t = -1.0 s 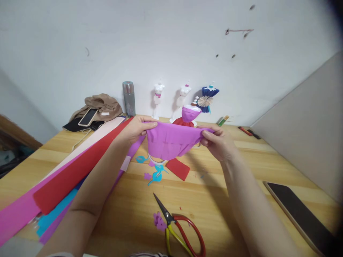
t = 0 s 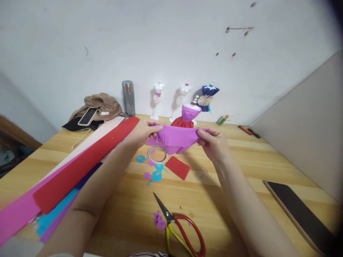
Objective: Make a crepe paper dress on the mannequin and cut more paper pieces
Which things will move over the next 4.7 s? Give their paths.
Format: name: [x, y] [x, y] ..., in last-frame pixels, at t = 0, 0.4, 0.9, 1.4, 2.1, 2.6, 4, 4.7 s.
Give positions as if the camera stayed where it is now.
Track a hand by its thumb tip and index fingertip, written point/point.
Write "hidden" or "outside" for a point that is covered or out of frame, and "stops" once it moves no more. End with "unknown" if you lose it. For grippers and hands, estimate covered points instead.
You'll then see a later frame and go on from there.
light purple crepe paper piece: [176, 138] [178, 136] [178, 137] [178, 143] [179, 143] [178, 149] [178, 153] [170, 137]
left hand: [164, 128]/[161, 131] [163, 125]/[163, 128] [163, 123]/[159, 127] [170, 129]/[162, 131] [173, 131]/[169, 132] [176, 136]/[175, 138] [178, 140]/[182, 141] [152, 126]/[152, 121]
right hand: [196, 130]/[198, 132] [199, 130]/[199, 132] [200, 129]/[201, 133] [203, 132]/[204, 139] [191, 134]/[193, 135] [186, 139]/[189, 138] [177, 139]/[181, 144] [191, 132]/[192, 134]

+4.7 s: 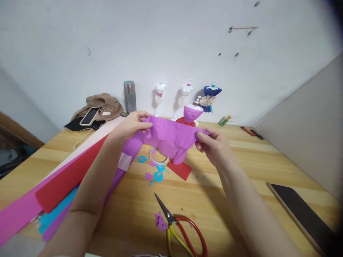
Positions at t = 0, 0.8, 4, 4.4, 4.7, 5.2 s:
light purple crepe paper piece: [171, 138] [166, 139] [137, 146] [143, 165] [147, 189] [152, 183]
scissors with red and yellow handles: [173, 222] [173, 222] [176, 159] [174, 156] [177, 164] [185, 154]
left hand: [154, 126]/[153, 122] [129, 123]/[127, 121] [136, 114]/[135, 119] [140, 108]/[143, 105] [174, 151]/[170, 160] [171, 162]/[168, 159]
right hand: [194, 133]/[194, 135] [191, 142]/[196, 145] [167, 158]/[174, 152] [161, 155]/[170, 152] [161, 157]/[168, 152] [172, 161]/[176, 150]

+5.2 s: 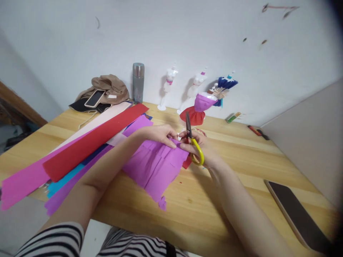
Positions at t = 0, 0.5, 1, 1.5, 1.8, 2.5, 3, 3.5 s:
scissors with red and yellow handles: [192, 141] [219, 155] [213, 161] [210, 162] [212, 160] stops
left hand: [175, 149]/[172, 145] [173, 136]/[169, 137] [173, 134]/[169, 136] [173, 136]/[170, 137] [174, 143]/[170, 143] [183, 153]/[179, 154] [179, 153]/[171, 151] [184, 154]/[170, 148]
right hand: [177, 147]/[181, 138] [226, 160]/[200, 155] [222, 165]/[199, 170] [219, 166]/[198, 171] [220, 163]/[199, 168] [218, 164]/[197, 168] [209, 167]/[198, 169] [214, 170]/[206, 170]

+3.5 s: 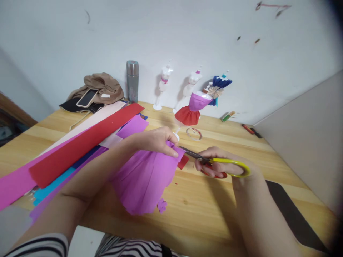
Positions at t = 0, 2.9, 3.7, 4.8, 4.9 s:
light purple crepe paper piece: [146, 176] [154, 175] [155, 174] [150, 172] [150, 172]
scissors with red and yellow handles: [207, 161] [210, 161] [215, 160] [210, 159] [209, 159]
left hand: [178, 156]/[164, 150] [184, 152]/[177, 155] [184, 152]/[180, 152] [182, 149]/[184, 149] [183, 149]/[186, 149]
right hand: [208, 171]/[201, 171] [210, 174]/[199, 170] [215, 172]/[208, 172] [214, 172]/[201, 169] [214, 171]/[200, 168]

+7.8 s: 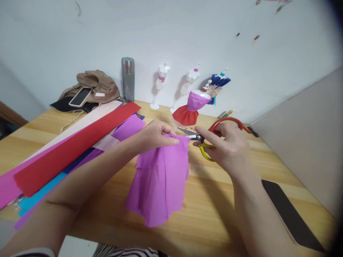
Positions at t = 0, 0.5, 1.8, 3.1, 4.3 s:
light purple crepe paper piece: [160, 177] [159, 176] [157, 185] [162, 151] [145, 124]
scissors with red and yellow handles: [204, 138] [202, 138] [193, 152] [229, 141] [174, 188]
left hand: [177, 141]/[172, 145] [177, 141]/[180, 143] [186, 155]/[186, 155] [161, 111]/[154, 119] [145, 131]/[147, 137]
right hand: [198, 136]/[194, 131] [197, 136]/[192, 131] [184, 157]/[184, 139] [207, 140]/[212, 129] [184, 195]/[175, 191]

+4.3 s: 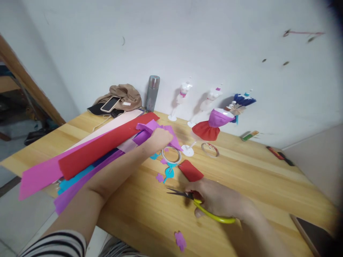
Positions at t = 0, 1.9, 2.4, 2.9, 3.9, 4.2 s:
light purple crepe paper piece: [165, 133] [132, 111] [127, 103] [127, 103] [128, 99] [133, 98]
scissors with red and yellow handles: [194, 198] [168, 196] stops
long red crepe paper sheet: [106, 145] [122, 127] [121, 120] [118, 120] [112, 126] [113, 124]
long bright pink crepe paper sheet: [47, 173] [47, 173] [113, 138] [110, 139] [121, 159] [114, 169]
left hand: [164, 140]/[165, 146] [129, 121]/[126, 121] [126, 115]/[122, 118] [124, 115]/[122, 117] [123, 110]/[121, 111] [131, 112]/[129, 112]
right hand: [201, 212]/[191, 205] [158, 162]/[151, 161] [135, 133]/[136, 128] [135, 133]/[136, 127] [161, 132]/[157, 132] [161, 135]/[159, 135]

